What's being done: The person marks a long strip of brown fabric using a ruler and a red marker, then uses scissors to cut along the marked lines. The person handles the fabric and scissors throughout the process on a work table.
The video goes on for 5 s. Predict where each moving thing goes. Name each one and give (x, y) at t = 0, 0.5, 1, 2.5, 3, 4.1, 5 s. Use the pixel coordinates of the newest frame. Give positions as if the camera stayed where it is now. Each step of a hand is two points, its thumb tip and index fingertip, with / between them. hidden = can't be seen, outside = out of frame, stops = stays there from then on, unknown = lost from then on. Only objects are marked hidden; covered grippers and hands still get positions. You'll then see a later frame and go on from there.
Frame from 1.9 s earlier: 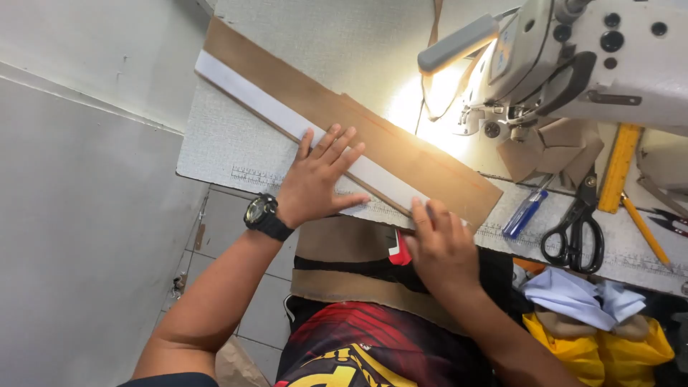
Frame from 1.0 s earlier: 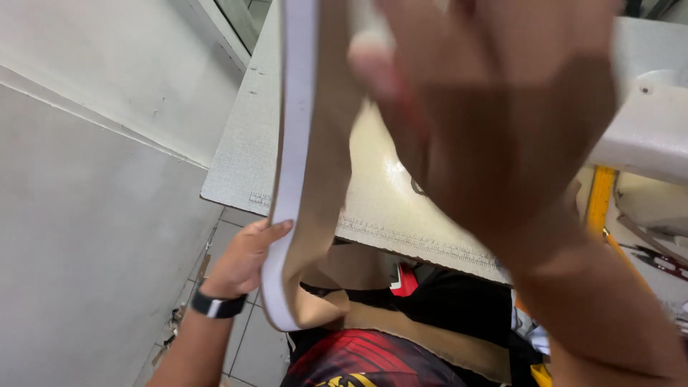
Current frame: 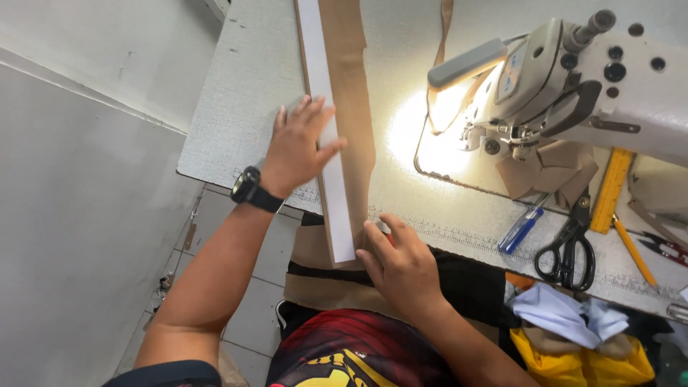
long brown fabric strip with white band: (339, 97) (359, 93) (365, 123) (370, 134) stops
yellow ruler: (613, 185) (613, 185) (613, 185) hidden (345, 191) (330, 231) (330, 231)
red tailor's chalk marker: (410, 265) (408, 282) (454, 288) hidden (447, 269) (460, 261) (442, 238)
left hand: (338, 137)/(327, 99) (362, 112)/(344, 78) (372, 148)/(355, 109) (453, 320)/(455, 264) (335, 200)/(342, 187) (369, 220)/(393, 204) (373, 220)/(395, 204)
right hand: (361, 247)/(369, 225) (391, 278)/(385, 268) (445, 278)/(442, 266) unknown

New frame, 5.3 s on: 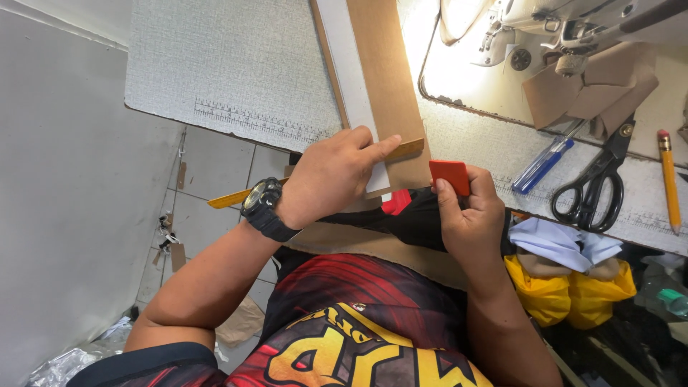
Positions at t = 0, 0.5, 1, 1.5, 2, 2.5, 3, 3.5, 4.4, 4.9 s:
yellow ruler: (316, 174) (314, 173) (313, 174) (343, 140) (346, 149) (274, 93) (282, 79) (285, 76) (282, 113) (305, 88)
red tailor's chalk marker: (450, 177) (453, 167) (440, 156) (431, 154) (468, 216) (453, 206) (444, 205) (440, 200) (416, 93) (400, 101)
left hand: (369, 157)/(397, 137) (369, 156)/(398, 137) (368, 155)/(396, 135) (375, 130)/(394, 111) (380, 134)/(399, 111) (328, 68)/(364, 38) (338, 57)/(374, 34) (342, 54)/(375, 33) (344, 97)/(374, 76) (358, 58)/(383, 20)
right hand: (444, 181)/(451, 171) (448, 172)/(458, 161) (439, 164)/(447, 152) (435, 161)/(437, 150) (465, 226)/(468, 212) (450, 217)/(458, 200) (441, 216)/(446, 201) (438, 210)/(440, 198) (413, 103)/(421, 94) (406, 117)/(415, 113)

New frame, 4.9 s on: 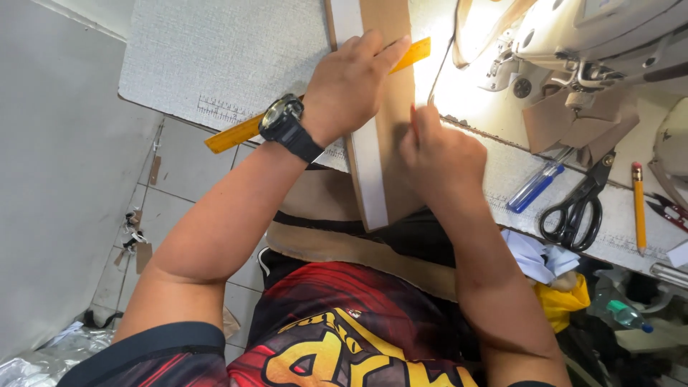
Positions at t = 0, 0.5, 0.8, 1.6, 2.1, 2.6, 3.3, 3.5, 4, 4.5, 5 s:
long brown fabric strip with white band: (385, 27) (382, 41) (382, 65) (376, 69) (376, 69) (376, 69) (376, 69) (379, 88) (378, 114) stops
yellow ruler: (319, 96) (326, 133) (288, 73) (285, 69) (280, 70) (279, 69) (283, 89) (292, 136) (268, 54) (270, 50) (272, 50)
red tailor's chalk marker: (414, 118) (390, 195) (382, 198) (407, 139) (419, 42) (417, 39) (388, 154) (366, 194) (367, 203) stops
left hand: (375, 73)/(403, 39) (380, 108)/(405, 79) (351, 55)/(382, 32) (346, 51)/(377, 26) (340, 49)/(373, 27) (335, 49)/(373, 26) (341, 65)/(377, 40) (358, 115)/(382, 100) (339, 37)/(363, 10) (341, 32)/(366, 6) (344, 32)/(369, 4)
right hand: (418, 133)/(427, 131) (392, 199)/(399, 201) (385, 202)/(396, 205) (402, 145)/(406, 144) (420, 49)/(436, 69) (417, 46)/(428, 65) (393, 162)/(386, 152) (367, 201)/(379, 198) (374, 211)/(378, 210) stops

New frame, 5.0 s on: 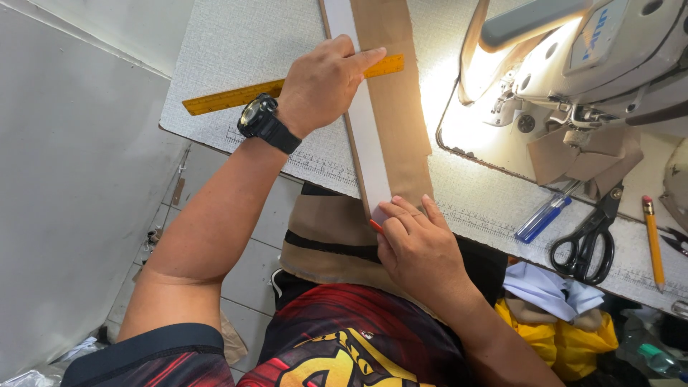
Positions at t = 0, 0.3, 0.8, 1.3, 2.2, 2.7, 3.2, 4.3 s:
long brown fabric strip with white band: (389, 145) (390, 145) (389, 146) (382, 150) (382, 150) (395, 164) (390, 171) (377, 176)
yellow ruler: (294, 86) (293, 84) (293, 84) (288, 102) (286, 102) (297, 153) (279, 59) (275, 45)
red tailor's chalk marker: (376, 226) (377, 226) (376, 227) (427, 108) (409, 79) (360, 206) (365, 206) (382, 151)
left hand: (358, 71)/(380, 47) (359, 72)/(381, 48) (359, 71)/(381, 47) (354, 88)/(376, 68) (354, 89)/(374, 70) (361, 134)/(383, 117) (342, 37)/(360, 32) (340, 23)/(358, 13)
right hand: (384, 233)/(388, 234) (383, 233)/(389, 237) (383, 234)/(387, 235) (427, 114)/(444, 140) (409, 88)/(422, 107) (363, 213)/(372, 210) (368, 214)/(373, 210) (378, 151)/(393, 165)

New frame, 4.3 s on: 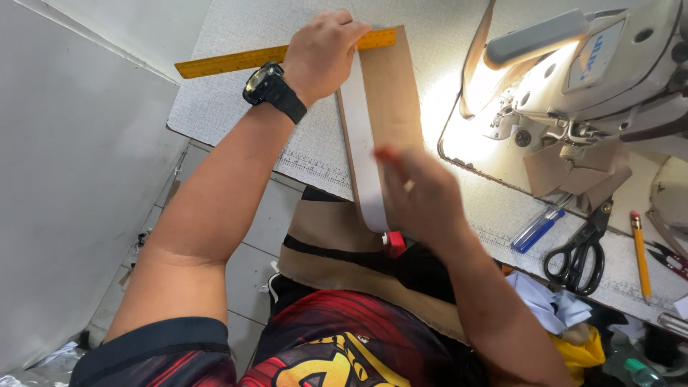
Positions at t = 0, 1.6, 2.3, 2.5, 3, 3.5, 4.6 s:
long brown fabric strip with white band: (382, 183) (381, 93) (412, 119) (412, 119) (395, 138) (392, 138) (386, 140)
yellow ruler: (286, 54) hidden (388, 154) (403, 167) (403, 170) (408, 160) (410, 159)
red tailor's chalk marker: (388, 159) (356, 200) (413, 294) (414, 289) (415, 279) (426, 269) (471, 276)
right hand: (384, 159)/(398, 173) (358, 208)/(361, 196) (424, 270)/(387, 272) (417, 273)/(397, 285) (416, 253)/(399, 262) (411, 263)/(403, 258) (469, 279)/(461, 257)

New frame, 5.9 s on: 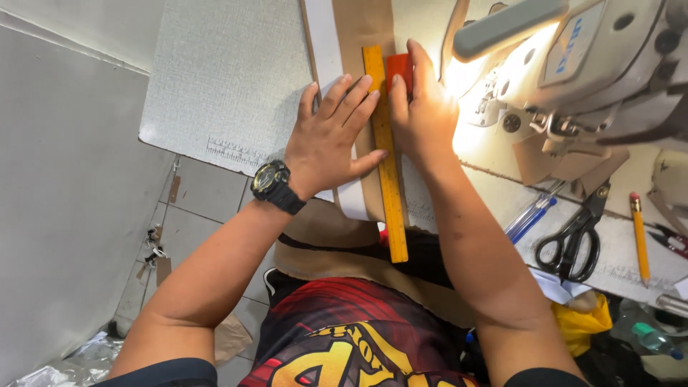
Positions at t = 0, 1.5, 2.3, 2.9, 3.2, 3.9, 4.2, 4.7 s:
long brown fabric strip with white band: (365, 129) (360, 108) (360, 154) (363, 160) stops
yellow ruler: (386, 154) (391, 201) (372, 103) (373, 100) (371, 96) (370, 90) (369, 86) (382, 89)
red tailor's chalk marker: (399, 74) (406, 241) (399, 229) (419, 187) (405, 109) hidden hidden hidden
left hand: (385, 153)/(375, 93) (394, 202)/(381, 148) (367, 78)/(359, 24) (372, 82)/(358, 15) (371, 82)/(356, 14) (374, 81)/(351, 11) (374, 82)/(351, 12) (357, 67)/(351, 18)
right hand: (400, 80)/(413, 43) (403, 248)/(405, 239) (401, 235)/(400, 210) (420, 195)/(421, 192) (405, 120)/(408, 117) (373, 6)/(383, 6) outside (404, 164)/(418, 142)

